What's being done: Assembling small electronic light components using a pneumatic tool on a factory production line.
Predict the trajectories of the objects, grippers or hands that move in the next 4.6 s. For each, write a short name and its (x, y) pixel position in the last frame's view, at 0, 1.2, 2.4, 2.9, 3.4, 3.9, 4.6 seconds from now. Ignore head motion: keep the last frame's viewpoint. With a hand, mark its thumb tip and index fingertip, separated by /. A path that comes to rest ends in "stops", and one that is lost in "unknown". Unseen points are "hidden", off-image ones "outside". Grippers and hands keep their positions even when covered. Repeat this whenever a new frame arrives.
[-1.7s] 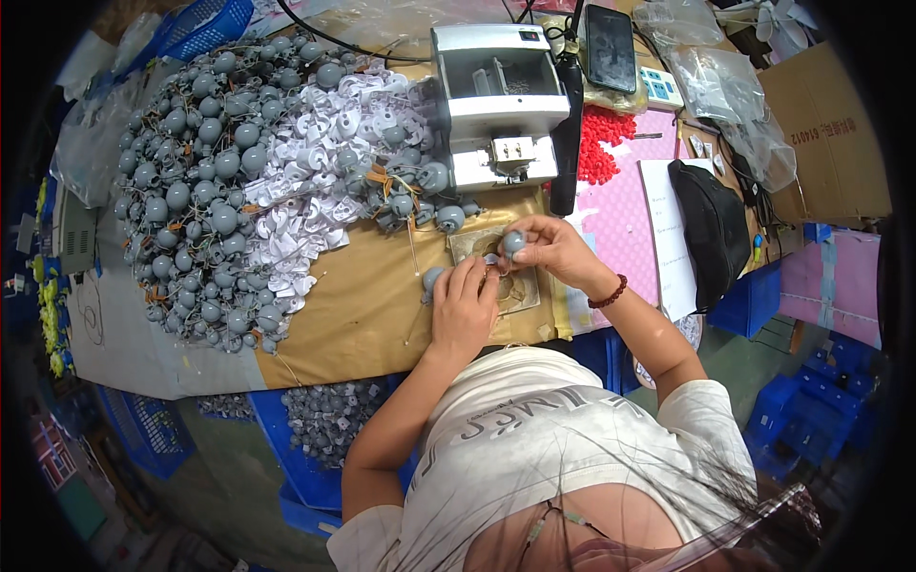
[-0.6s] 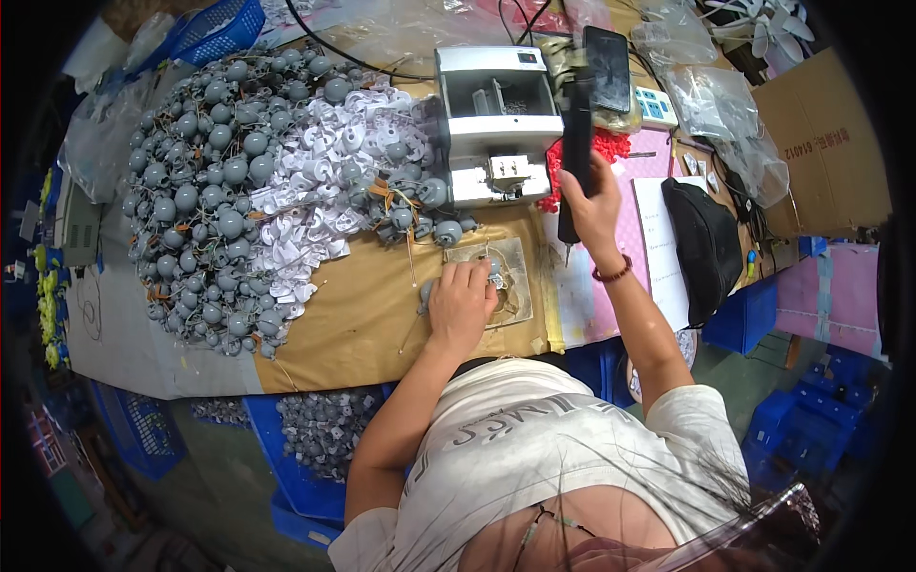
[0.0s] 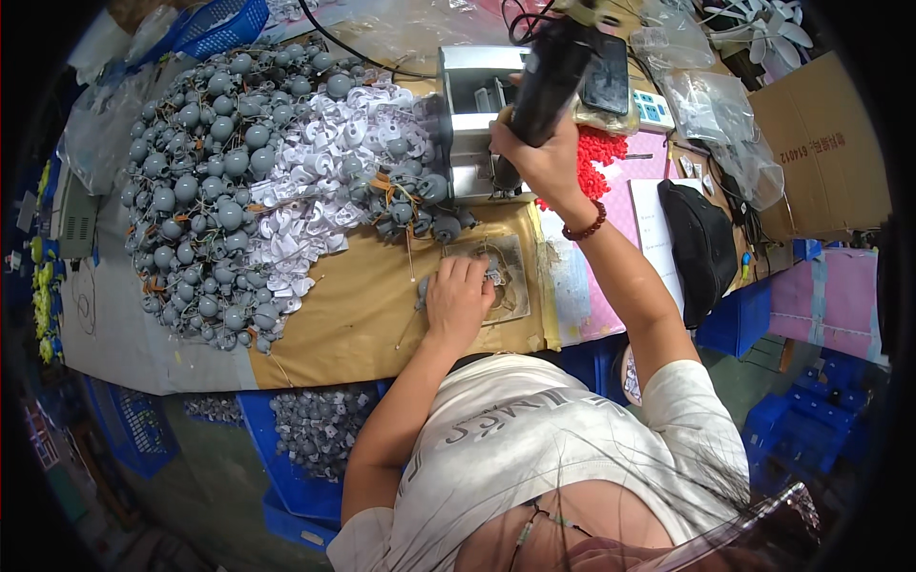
black powered screwdriver: (541, 97) (544, 209) (616, 196) (630, 163) (683, 131) (562, 160) (562, 160)
left hand: (488, 287)/(485, 264) (486, 287)/(481, 269) (484, 288)/(478, 261) (484, 291)/(479, 267) (484, 291)/(479, 270) (484, 291)/(480, 272) (478, 301)/(474, 282)
right hand: (494, 131)/(514, 86) (490, 243)/(506, 176) (545, 212)/(571, 170) (579, 163)/(605, 137) (591, 106)/(643, 65) (569, 190)/(588, 162) (479, 245)/(473, 248)

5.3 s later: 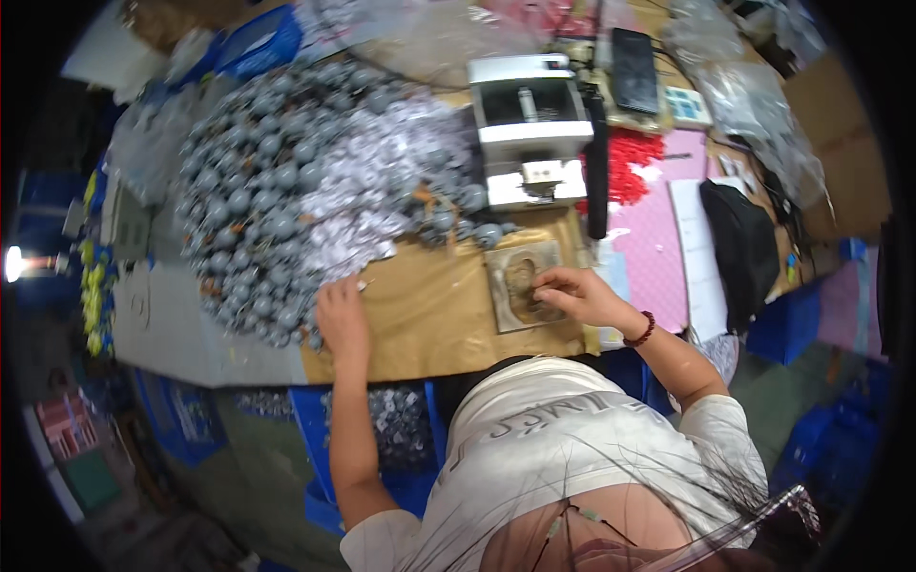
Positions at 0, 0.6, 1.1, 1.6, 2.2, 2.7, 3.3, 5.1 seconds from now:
gray ball parts on string: hidden hidden hidden hidden hidden (372, 104) (494, 265) (512, 316)
small white plastic plate: (361, 285) (446, 330) (466, 335) (523, 279) stops
tiny red plastic piece: hidden hidden (627, 208) (592, 236) (525, 286) (525, 286) (525, 286) hidden
left hand: (355, 300)/(355, 285) (439, 337)/(440, 322) (468, 344)/(468, 324) (517, 288)/(515, 266) (409, 210)/(404, 203) (366, 229)/(367, 205) (519, 281)/(507, 221) (509, 326)/(511, 306)
right hand: (546, 293)/(539, 283) (625, 209)/(623, 202) (623, 214)/(622, 211) (533, 292)/(537, 283) (498, 250)/(492, 229) (437, 116)/(414, 104) (533, 262)/(499, 244) (542, 310)/(538, 295)

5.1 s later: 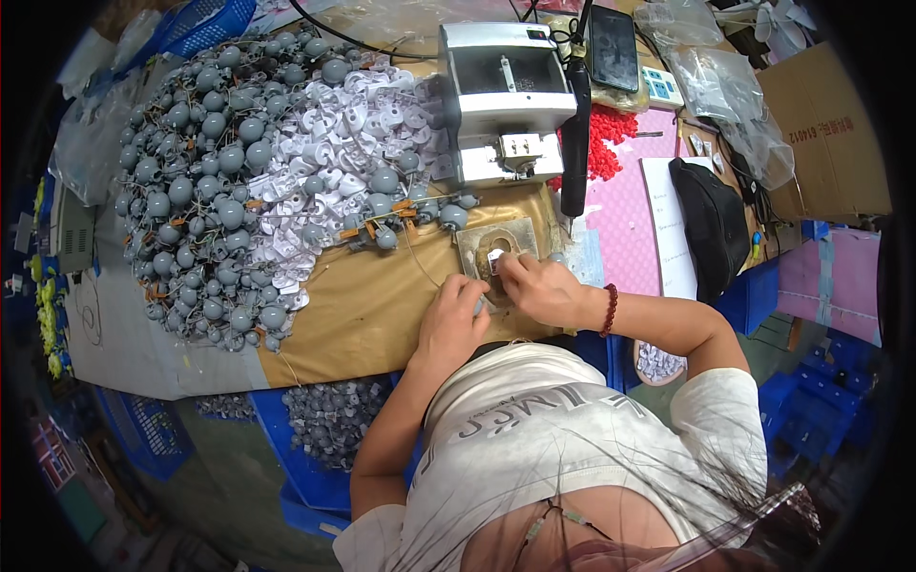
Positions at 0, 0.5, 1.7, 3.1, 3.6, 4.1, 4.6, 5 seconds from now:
black powered screwdriver: (575, 140) (575, 140) (575, 140) (564, 60) (563, 148) (552, 186) (560, 189) (561, 189)
gray ball parts on string: (484, 300) (553, 272) (501, 252) (500, 249) (501, 252) (498, 260) stops
left hand: (482, 311)/(482, 290) (492, 299)/(495, 267) (487, 291)/(494, 273) (498, 272)/(494, 249) (500, 272)/(492, 251) stops
right hand: (515, 291)/(509, 276) (564, 270)/(550, 243) (500, 266)/(510, 242) (508, 89)/(526, 36) (506, 203)/(518, 154) (505, 226)/(510, 188) (506, 228)/(511, 215) (505, 230)/(510, 187)

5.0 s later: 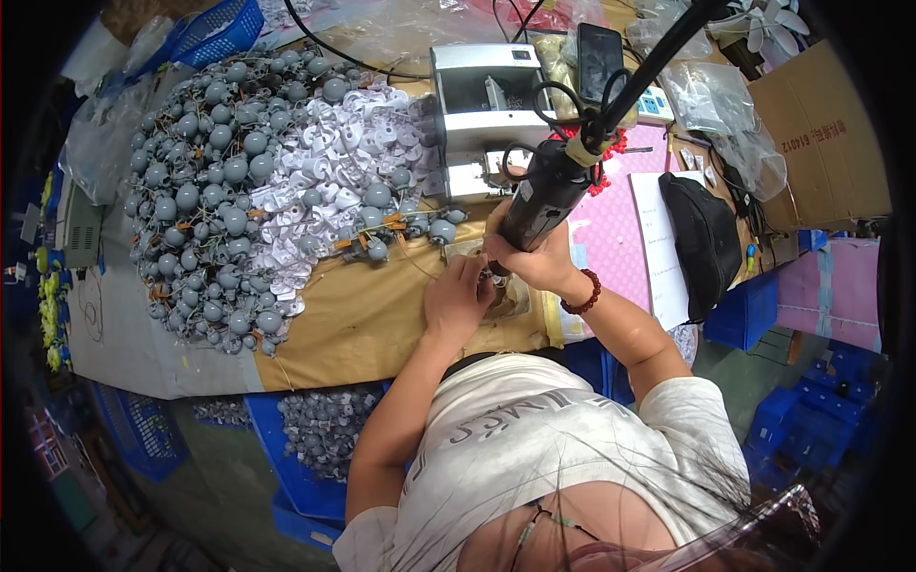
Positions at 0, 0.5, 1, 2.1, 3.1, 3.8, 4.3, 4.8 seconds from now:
black powered screwdriver: (541, 203) (542, 212) (549, 281) (556, 145) stops
small white plastic plate: hidden hidden hidden hidden hidden (363, 234) (490, 275) (482, 275)
tiny red plastic piece: hidden hidden hidden hidden hidden hidden (546, 232) (483, 278)
left hand: (487, 285)/(478, 269) (487, 286)/(479, 267) (491, 290)/(485, 261) (485, 289)/(481, 266) (293, 296)/(282, 283) (356, 250)/(349, 233) (487, 289)/(492, 261) (381, 250)/(374, 235)
right hand: (488, 242)/(491, 202) (489, 248)/(504, 175) (499, 289)/(505, 250) (493, 253)/(490, 244) (505, 248)/(496, 249) (593, 199)/(597, 195) (548, 236)/(549, 227) (495, 289)/(491, 277)

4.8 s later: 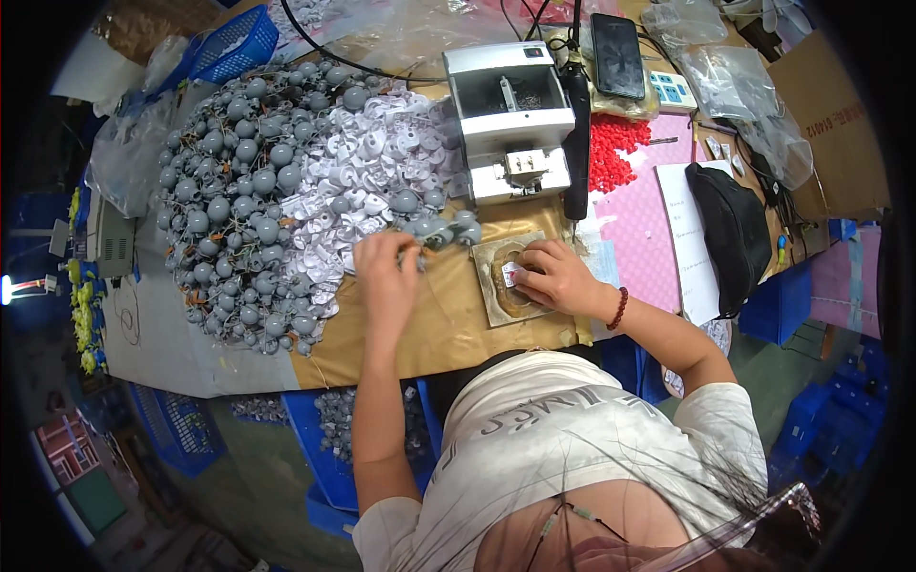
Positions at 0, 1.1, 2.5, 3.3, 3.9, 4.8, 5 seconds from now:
gray ball parts on string: hidden (404, 252) (486, 320) (542, 283) (576, 259) (518, 261) (518, 260)
left hand: (410, 252)/(402, 237) (351, 269)/(347, 241) (498, 327)/(485, 303) (504, 312)/(505, 279) (503, 308)/(515, 277) (508, 295)/(510, 272) (514, 284)/(512, 260)
right hand: (524, 287)/(520, 275) (416, 199)/(418, 199) (520, 275)/(510, 268) (538, 295)/(519, 279) (568, 269)/(561, 250) (519, 273)/(525, 246) (528, 257)/(535, 223)

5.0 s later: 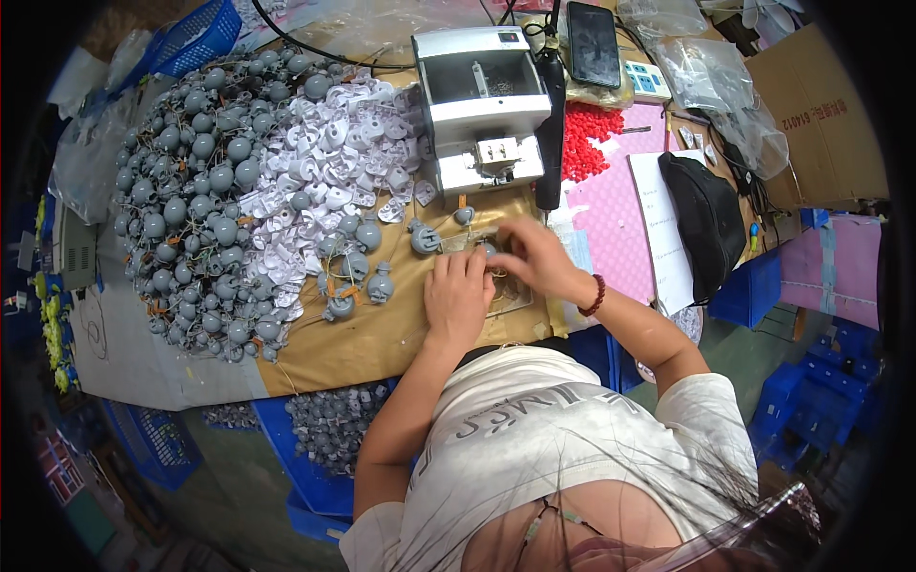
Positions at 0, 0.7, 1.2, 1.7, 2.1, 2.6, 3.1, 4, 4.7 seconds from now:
black powered screwdriver: (550, 132) (631, 104) (533, 114) (540, 203) (555, 262) (554, 262) (554, 133) stops
gray ball parts on string: (488, 253) (488, 255) (490, 255) (486, 260) (487, 260) (488, 259) (490, 259) (462, 309) hidden
left hand: (484, 278)/(482, 254) (484, 278)/(482, 255) (486, 277)/(481, 254) (483, 277)/(481, 255) (484, 281)/(480, 259) (484, 278)/(480, 253) (485, 278)/(479, 255) (449, 335)/(443, 312) (304, 234)/(295, 218)
right hand: (498, 250)/(505, 215) (546, 119)/(576, 68) (485, 159)/(493, 98) (489, 238)/(495, 175) (493, 270)/(486, 240) (496, 276)/(491, 247) (565, 174)/(572, 149) (497, 207)/(479, 215) (531, 240)/(524, 243)

